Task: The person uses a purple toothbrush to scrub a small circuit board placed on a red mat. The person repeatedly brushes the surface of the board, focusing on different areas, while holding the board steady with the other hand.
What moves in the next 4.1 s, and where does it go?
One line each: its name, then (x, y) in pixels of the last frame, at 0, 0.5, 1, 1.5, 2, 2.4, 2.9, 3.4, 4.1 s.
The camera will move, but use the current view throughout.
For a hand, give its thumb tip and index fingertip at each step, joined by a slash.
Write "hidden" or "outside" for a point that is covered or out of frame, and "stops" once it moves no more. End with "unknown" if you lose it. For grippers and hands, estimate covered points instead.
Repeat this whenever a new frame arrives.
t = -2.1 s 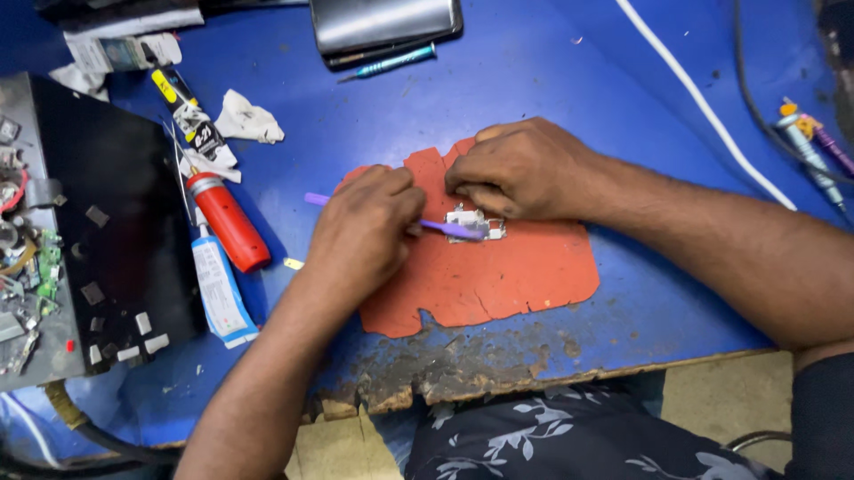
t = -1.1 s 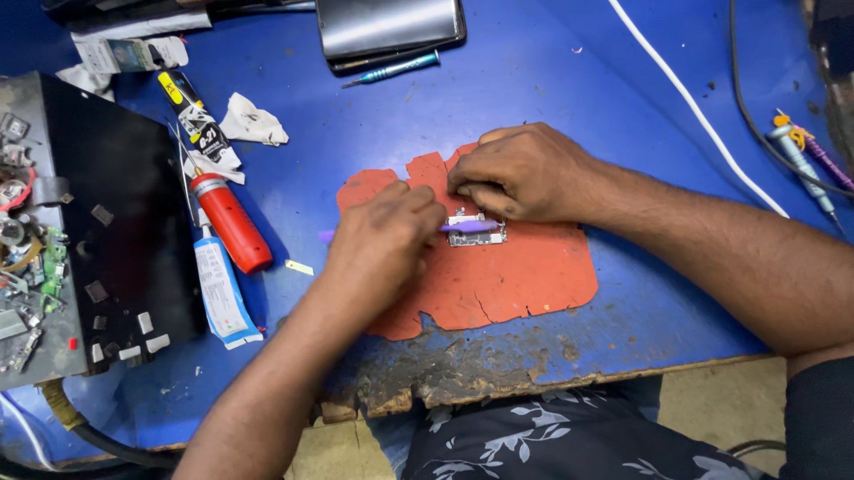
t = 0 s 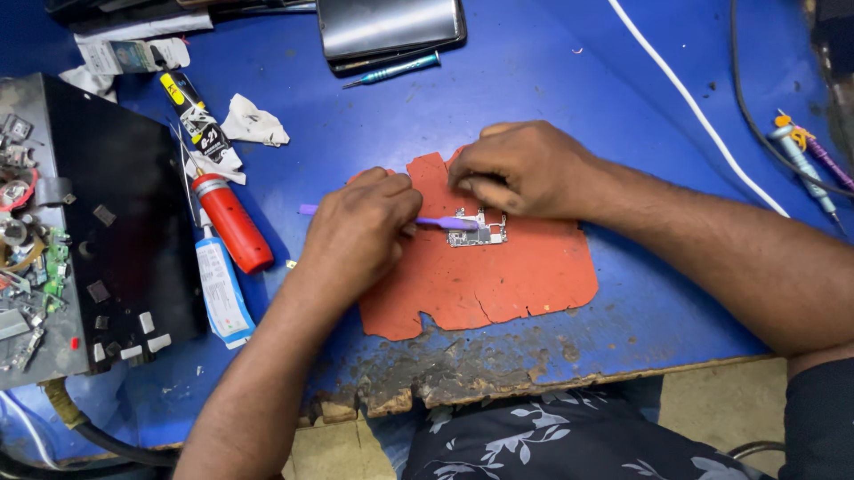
purple toothbrush: (443, 223) (448, 225) (456, 236) (457, 231) (445, 221) (463, 234) (455, 229) (444, 221) (464, 235)
left hand: (409, 233)/(409, 229) (409, 231)/(406, 226) (407, 236)/(416, 233) (407, 235)/(417, 230) (409, 230)/(410, 227) (412, 235)/(422, 230) (412, 239)/(420, 230) (406, 239)/(411, 229) (418, 240)/(424, 236)
right hand: (472, 186)/(461, 180) (477, 162)/(469, 154) (475, 198)/(473, 185) (489, 205)/(467, 207) stops

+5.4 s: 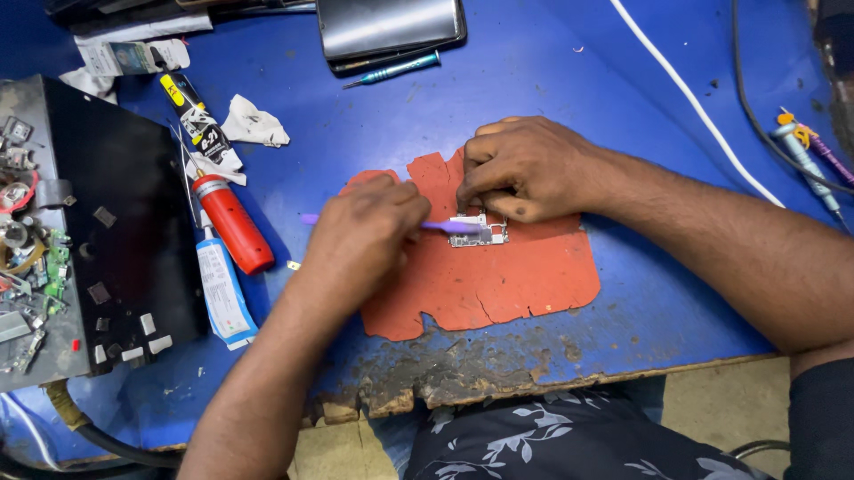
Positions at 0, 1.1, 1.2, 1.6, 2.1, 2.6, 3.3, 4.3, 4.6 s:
purple toothbrush: (447, 227) (463, 234) (450, 223) (468, 237) (453, 227) (462, 233) (455, 227) (465, 236) (461, 235)
left hand: (412, 235)/(413, 229) (423, 237)/(428, 231) (415, 237)/(417, 230) (423, 239)/(428, 238) (417, 241)/(423, 233) (419, 240)/(431, 231) (418, 242)/(426, 234) stops

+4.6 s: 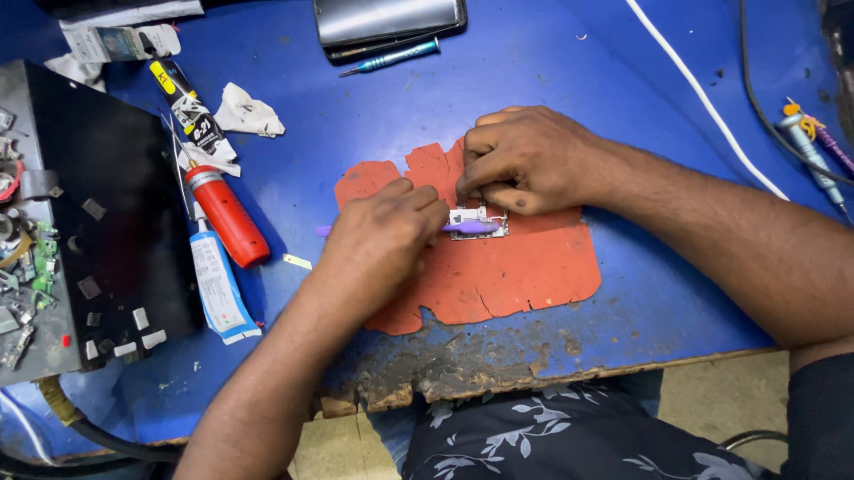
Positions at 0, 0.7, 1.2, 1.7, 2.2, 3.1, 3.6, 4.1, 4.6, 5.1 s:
purple toothbrush: (463, 227) (450, 222) (459, 224) (438, 216) (461, 230) (466, 225) (450, 211) (459, 218) (457, 223) (440, 223)
left hand: (414, 231)/(423, 226) (412, 225)/(414, 219) (410, 232)/(419, 227) (403, 230)/(406, 223) (413, 231)/(420, 229) (424, 224)/(423, 224) (415, 228)/(421, 218) (418, 223)/(427, 214) (407, 233)/(413, 226) (401, 229)/(403, 223)

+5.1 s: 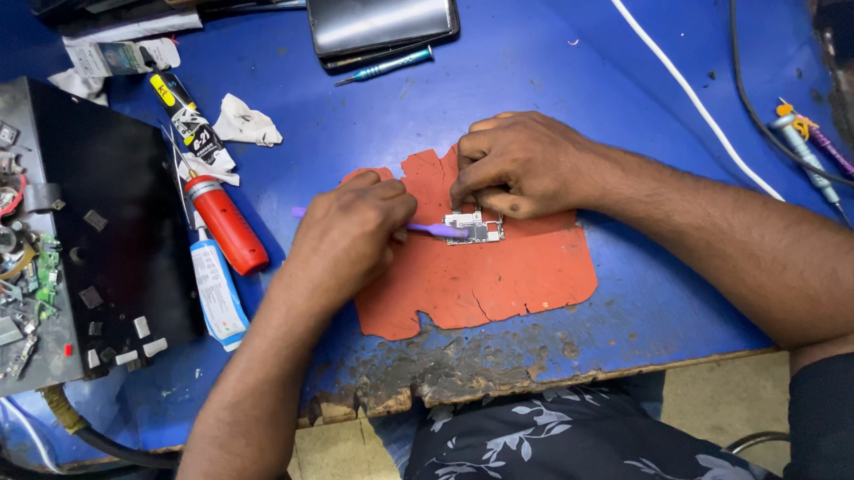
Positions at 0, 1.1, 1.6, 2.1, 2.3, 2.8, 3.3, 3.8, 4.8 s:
purple toothbrush: (435, 229) (462, 229) (442, 216) (467, 230) (441, 219) (465, 226) (449, 222) stops
left hand: (397, 236)/(399, 230) (419, 231)/(422, 227) (411, 229)/(412, 226) (422, 233)/(428, 232) (411, 227)/(410, 227) (418, 230)/(424, 228) (412, 232)/(418, 225) (416, 231)/(422, 227) (408, 235)/(415, 229)

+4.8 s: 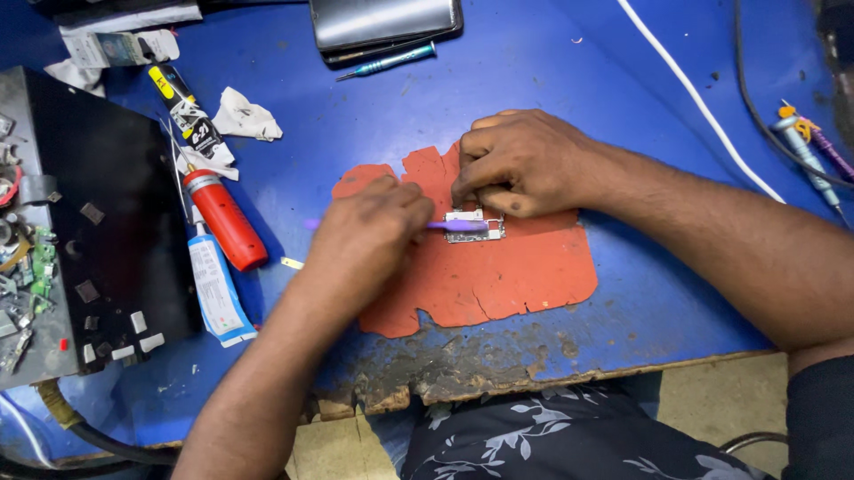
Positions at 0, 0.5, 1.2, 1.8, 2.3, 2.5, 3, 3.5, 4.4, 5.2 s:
purple toothbrush: (451, 225) (460, 224) (471, 229) (469, 227) (442, 219) (454, 225) (460, 229) (442, 223) stops
left hand: (409, 232)/(416, 227) (416, 228)/(426, 221) (420, 234)/(432, 223) (423, 234)/(432, 225) (414, 225)/(416, 223) (415, 228)/(430, 216) (413, 228)/(423, 222) (408, 233)/(409, 229) (411, 227)/(423, 218) (412, 232)/(417, 227)

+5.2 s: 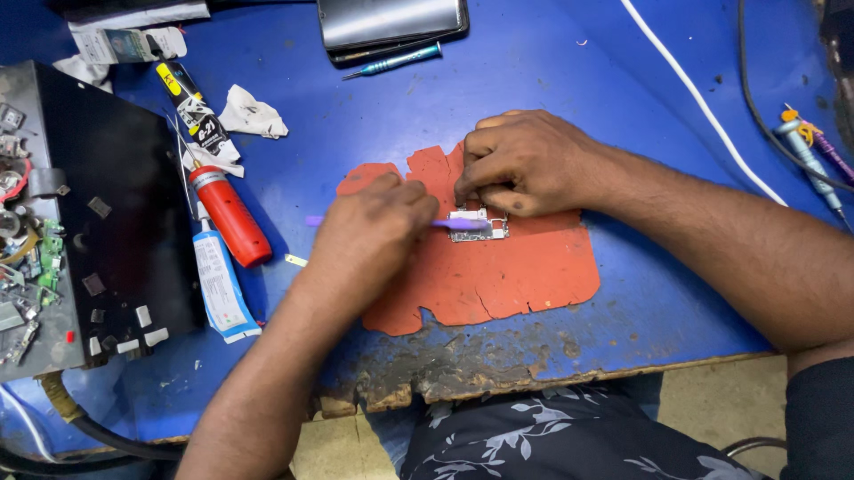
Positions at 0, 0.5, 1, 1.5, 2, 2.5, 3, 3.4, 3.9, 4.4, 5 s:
purple toothbrush: (452, 224) (467, 231) (452, 219) (456, 227) (465, 227) (442, 218) (465, 222) (456, 219) (454, 220) (474, 231) (463, 229)

